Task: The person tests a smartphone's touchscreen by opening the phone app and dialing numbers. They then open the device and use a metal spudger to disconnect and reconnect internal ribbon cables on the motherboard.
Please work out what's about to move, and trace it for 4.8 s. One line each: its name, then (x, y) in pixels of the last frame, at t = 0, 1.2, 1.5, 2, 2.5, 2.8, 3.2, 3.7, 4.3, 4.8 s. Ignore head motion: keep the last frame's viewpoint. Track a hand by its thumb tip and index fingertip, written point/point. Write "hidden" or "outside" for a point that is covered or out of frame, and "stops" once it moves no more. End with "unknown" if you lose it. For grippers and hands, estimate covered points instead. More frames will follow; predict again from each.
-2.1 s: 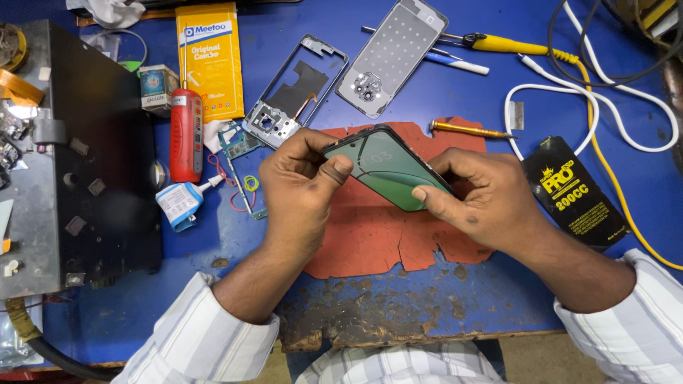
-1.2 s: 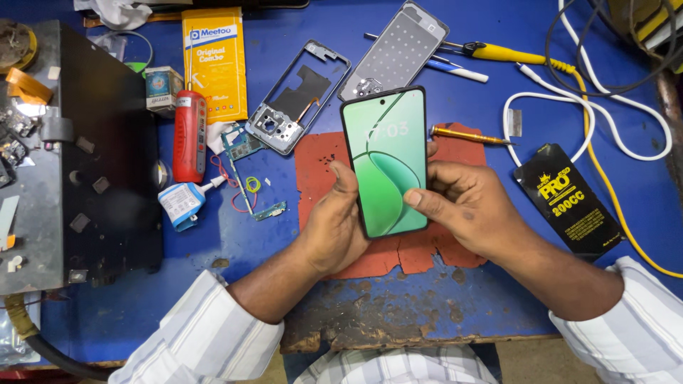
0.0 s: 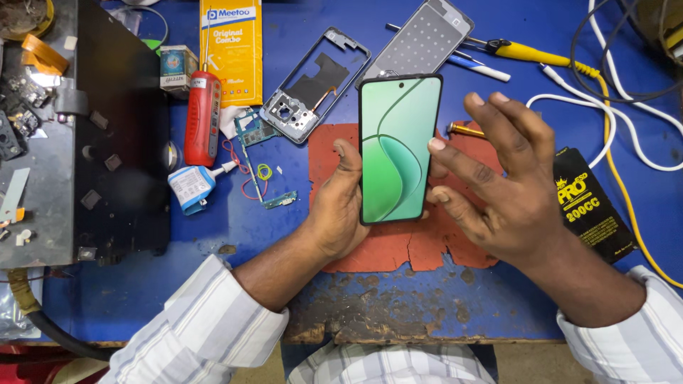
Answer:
smartphone with exposed back: (397, 149) (383, 140) stops
left hand: (336, 142)/(420, 146) (331, 139)/(407, 136) (331, 134)/(413, 131) (336, 132)/(415, 132) (333, 132)/(413, 128) (333, 129)/(413, 124) (333, 128)/(412, 125) (334, 130)/(411, 127) (337, 131)/(410, 137) (336, 131)/(408, 131)
right hand: (429, 195)/(433, 148) (426, 193)/(421, 156) (439, 191)/(427, 165) (412, 228)/(389, 212) (430, 211)/(406, 195) (426, 210)/(408, 190) (434, 210)/(410, 191) (428, 215)/(409, 198) (426, 220)/(399, 205) (428, 218)/(399, 202)

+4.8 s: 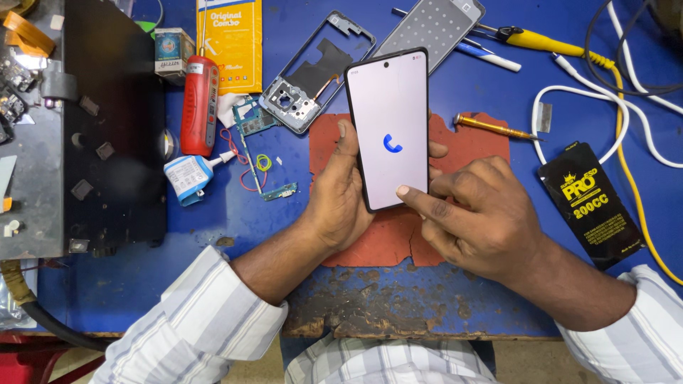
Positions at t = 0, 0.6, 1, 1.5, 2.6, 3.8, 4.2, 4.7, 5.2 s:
right hand: (431, 212)/(401, 195) (428, 215)/(401, 197) (424, 220)/(402, 205) (420, 228)/(401, 216) (435, 224)/(411, 205) (428, 224)/(400, 204) (430, 223)/(410, 211) (430, 217)/(399, 203) (440, 207)/(414, 182)

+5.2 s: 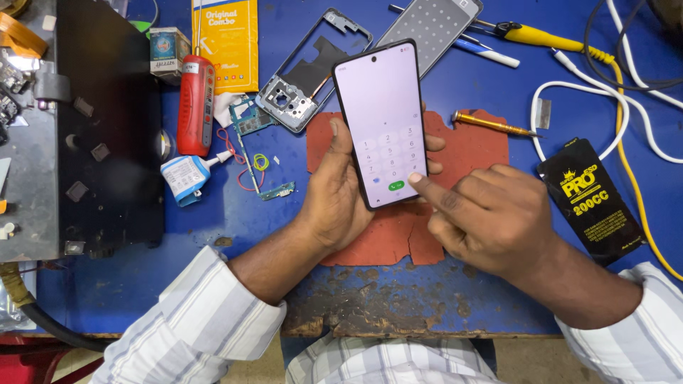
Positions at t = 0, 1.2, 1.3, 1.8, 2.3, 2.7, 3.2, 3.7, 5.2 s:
smartphone with exposed back: (382, 125) (380, 125) (380, 124) (385, 126) (389, 129) (379, 121) (404, 121) (389, 172) (398, 192)
left hand: (328, 119)/(415, 112) (324, 119)/(410, 112) (323, 118)/(411, 113) (328, 120)/(415, 115) (336, 121)/(416, 119) (324, 116)/(410, 113) (410, 155)/(387, 86) (403, 186)/(431, 147) (406, 184)/(416, 141)
right hand: (439, 205)/(413, 180) (444, 208)/(419, 189) (444, 206)/(422, 187) (444, 208)/(424, 189) (449, 190)/(424, 164) (457, 161)/(463, 149) (446, 163)/(449, 135) (454, 185)/(461, 175) (492, 192)/(446, 142)

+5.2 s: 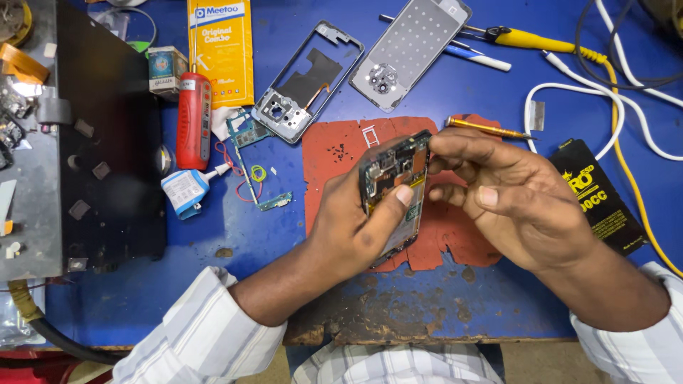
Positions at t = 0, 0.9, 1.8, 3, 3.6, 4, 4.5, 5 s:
smartphone with exposed back: (395, 198) (399, 200) (403, 199) (395, 203) (397, 206) (400, 209) (405, 210) (407, 213)
left hand: (403, 190)/(411, 147) (405, 196)/(418, 146) (410, 200)/(422, 157) (395, 184)/(414, 170) (399, 189)/(416, 167) (403, 198)/(412, 173) (411, 203)/(418, 171) (413, 210)/(422, 160)
right hand: (488, 195)/(441, 147) (487, 193)/(449, 153) (460, 193)/(463, 169) (435, 227)/(449, 209) (462, 194)/(471, 179) (443, 194)/(440, 180) (441, 189)/(442, 178) (447, 190)/(447, 185)

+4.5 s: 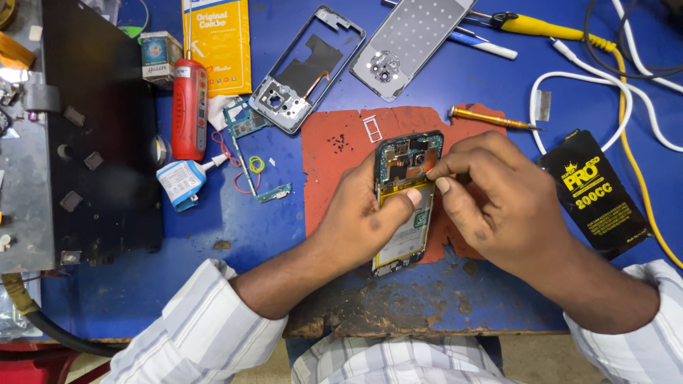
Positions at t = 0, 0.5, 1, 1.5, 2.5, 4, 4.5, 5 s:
smartphone with exposed back: (406, 203) (408, 205) (404, 205) (401, 204) (408, 206) (408, 239) (403, 257) (404, 257)
left hand: (412, 195)/(419, 162) (414, 202)/(424, 151) (410, 199)/(417, 169) (405, 194)/(411, 170) (412, 200)/(419, 165) (430, 227)/(445, 194) (433, 240)/(440, 221) (444, 235)/(438, 226)
right hand: (442, 181)/(444, 170) (449, 183)/(448, 177) (438, 189)/(434, 177) (432, 187)/(430, 174) (441, 185)/(438, 179) (433, 199)/(432, 182) (446, 216)/(441, 202) (457, 221)/(436, 202)

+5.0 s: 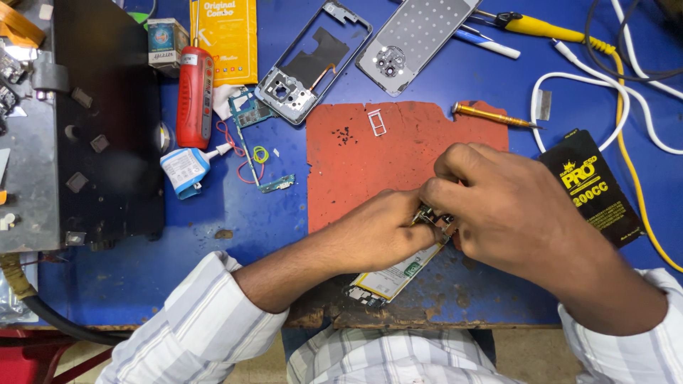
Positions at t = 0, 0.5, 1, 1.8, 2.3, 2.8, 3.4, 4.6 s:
smartphone with exposed back: (403, 252) (407, 235) (415, 222) (413, 203) (403, 209) (399, 213) stops
left hand: (444, 231)/(437, 222) (432, 220)/(439, 212) (437, 207)/(451, 196) (427, 183)/(445, 163) (422, 190)/(435, 174) (425, 198)/(438, 180) (425, 195)/(437, 187) (423, 196)/(434, 189)
right hand: (457, 217)/(437, 198) (466, 190)/(460, 181) (498, 71)/(509, 63) (480, 121)/(480, 113) (467, 152)/(438, 162) (460, 180)/(433, 169) (469, 183)/(446, 170) (458, 186)/(436, 174)

